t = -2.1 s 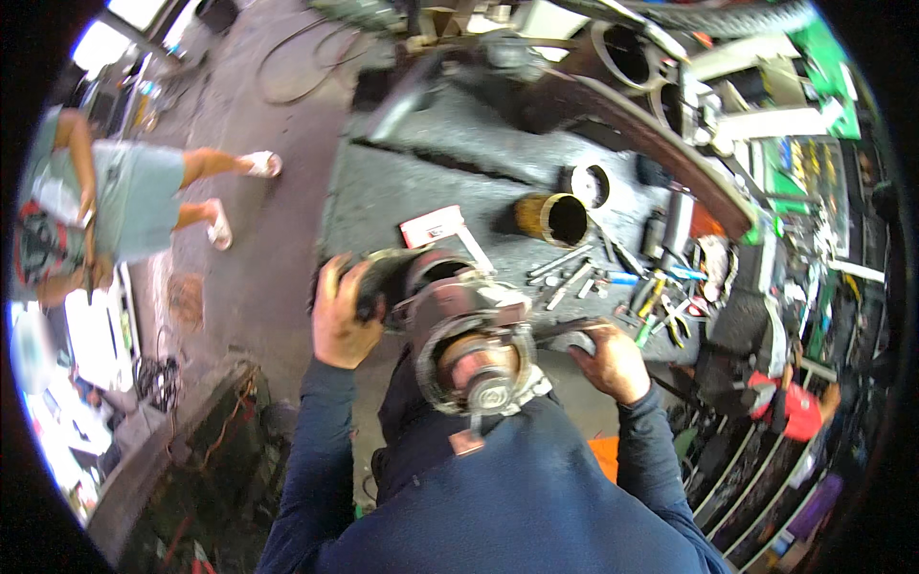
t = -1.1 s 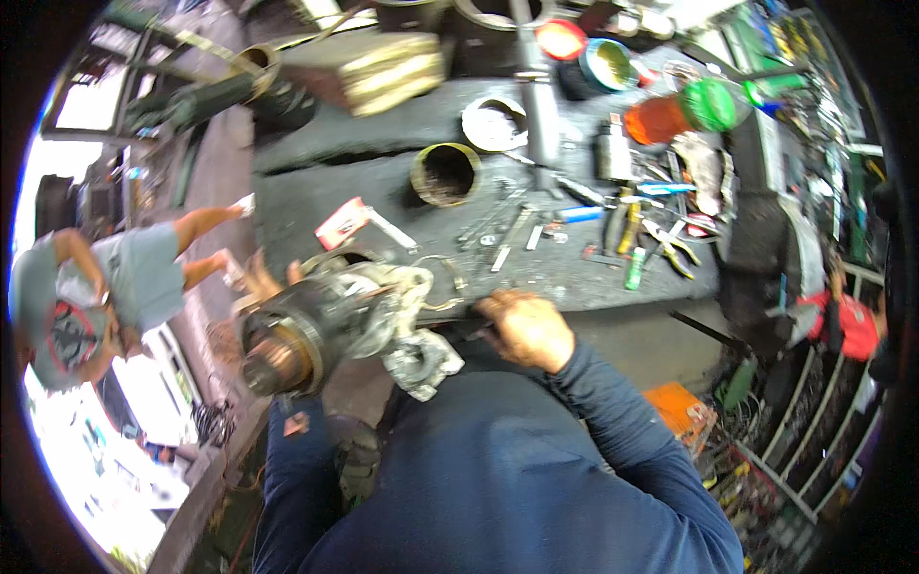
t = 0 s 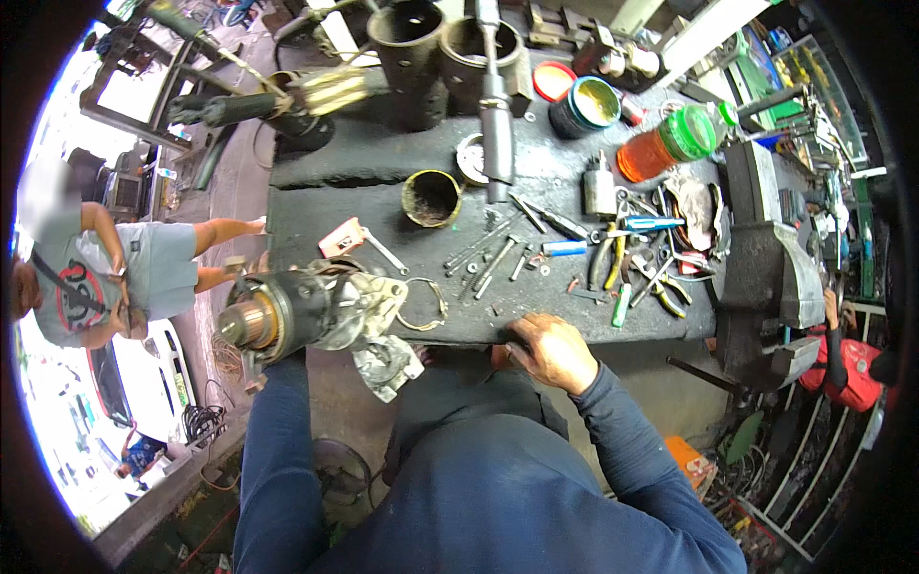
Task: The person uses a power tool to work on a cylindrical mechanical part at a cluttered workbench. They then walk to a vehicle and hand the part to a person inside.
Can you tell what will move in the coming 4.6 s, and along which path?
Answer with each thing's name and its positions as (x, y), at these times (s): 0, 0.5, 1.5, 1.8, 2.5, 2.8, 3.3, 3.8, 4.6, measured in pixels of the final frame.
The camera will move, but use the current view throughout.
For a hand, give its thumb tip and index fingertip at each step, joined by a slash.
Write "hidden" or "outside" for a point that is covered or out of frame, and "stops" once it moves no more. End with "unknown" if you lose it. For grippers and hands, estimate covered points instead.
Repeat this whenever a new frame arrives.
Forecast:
left hand: (294, 275)/(264, 254) (304, 288)/(273, 266) (352, 473)/(357, 472) (301, 481)/(306, 478) (301, 447)/(307, 448) (221, 413)/(227, 414) (187, 364)/(191, 366) (168, 332)/(173, 332) (170, 315)/(174, 317)
right hand: (513, 349)/(517, 331) (441, 400)/(441, 381) (263, 393)/(263, 388) (240, 411)/(242, 408) (188, 338)/(194, 324) (178, 304)/(184, 297) (218, 273)/(228, 271) (189, 236)/(198, 231) (193, 230)/(198, 228)

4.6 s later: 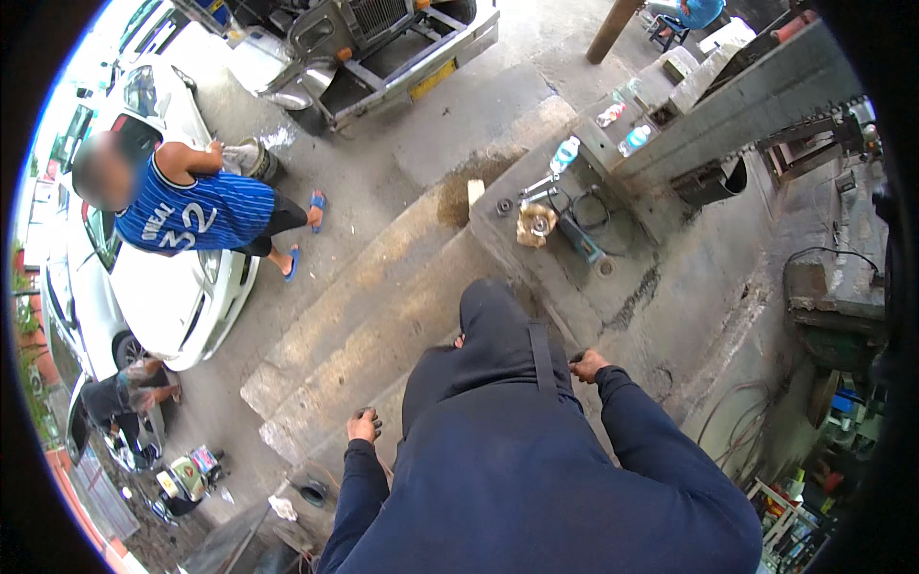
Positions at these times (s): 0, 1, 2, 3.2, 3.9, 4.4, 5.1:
left hand: (371, 409)/(371, 407) (371, 120)/(370, 125) (501, 18)/(498, 21) (658, 33)/(656, 35) (716, 45)/(715, 46) (761, 63)/(764, 63) (761, 63)/(763, 64)
right hand: (565, 364)/(575, 371) (489, 152)/(497, 157) (649, 2)/(653, 10) (635, 48)/(629, 54) (746, 69)/(749, 74) (761, 86)/(763, 90) (752, 89)/(754, 99)

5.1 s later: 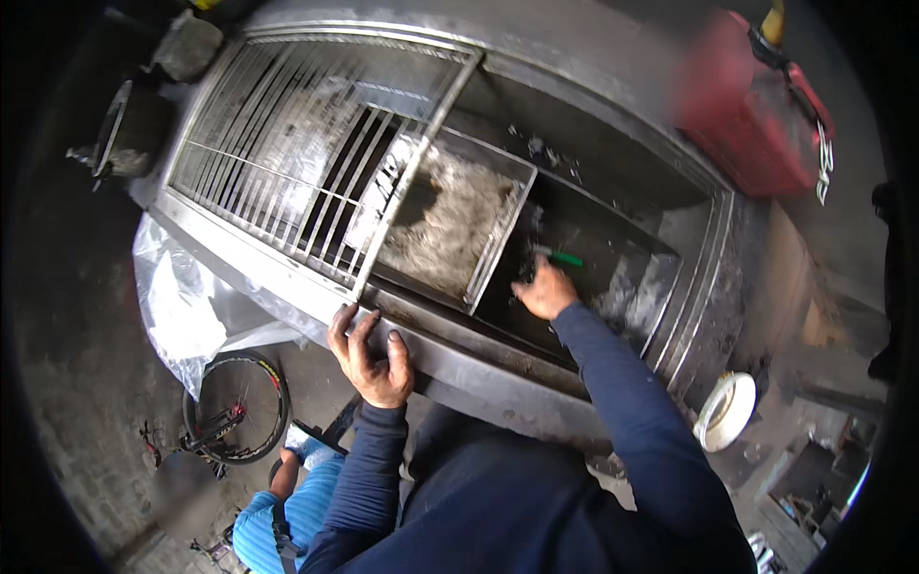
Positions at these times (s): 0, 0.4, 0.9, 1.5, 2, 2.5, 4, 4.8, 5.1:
round metal brush holder ring: (528, 268) (533, 276) (582, 276) (615, 308) (590, 292) (617, 297) outside outside outside
left hand: (393, 334)/(375, 314) (420, 343)/(410, 318) (426, 343)/(421, 316) (460, 340)/(467, 308) (577, 262)/(603, 267) (608, 261)/(621, 269) outside outside outside
right hand: (513, 290)/(534, 261) (523, 295)/(539, 266) (576, 283)/(586, 268) (618, 302)/(610, 277) (616, 291)/(614, 282) (629, 334)/(644, 313) outside outside outside

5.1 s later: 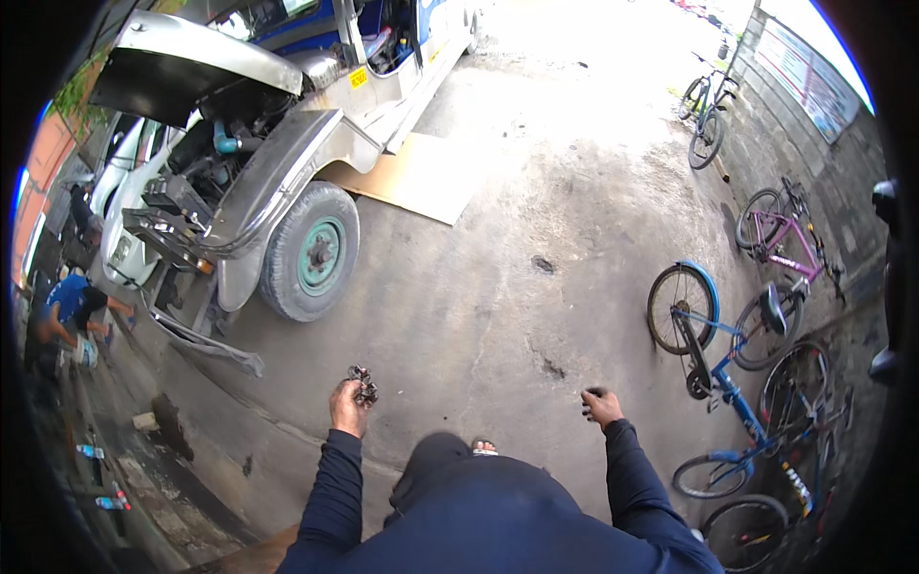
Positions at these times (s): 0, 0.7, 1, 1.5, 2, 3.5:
round metal brush holder ring: (362, 386) (467, 153) (487, 101) (497, 48) (487, 26) (485, 2)
left hand: (355, 382)/(362, 374) (458, 145)/(464, 148) (477, 96)/(484, 99) (488, 45)/(496, 46) (481, 23)/(487, 25) (485, 1)/(481, 3)
right hand: (581, 394)/(582, 393) (623, 302)/(622, 308) (613, 232)/(614, 238) (603, 147)/(605, 152) (578, 125)/(579, 128) (540, 39)/(541, 41)

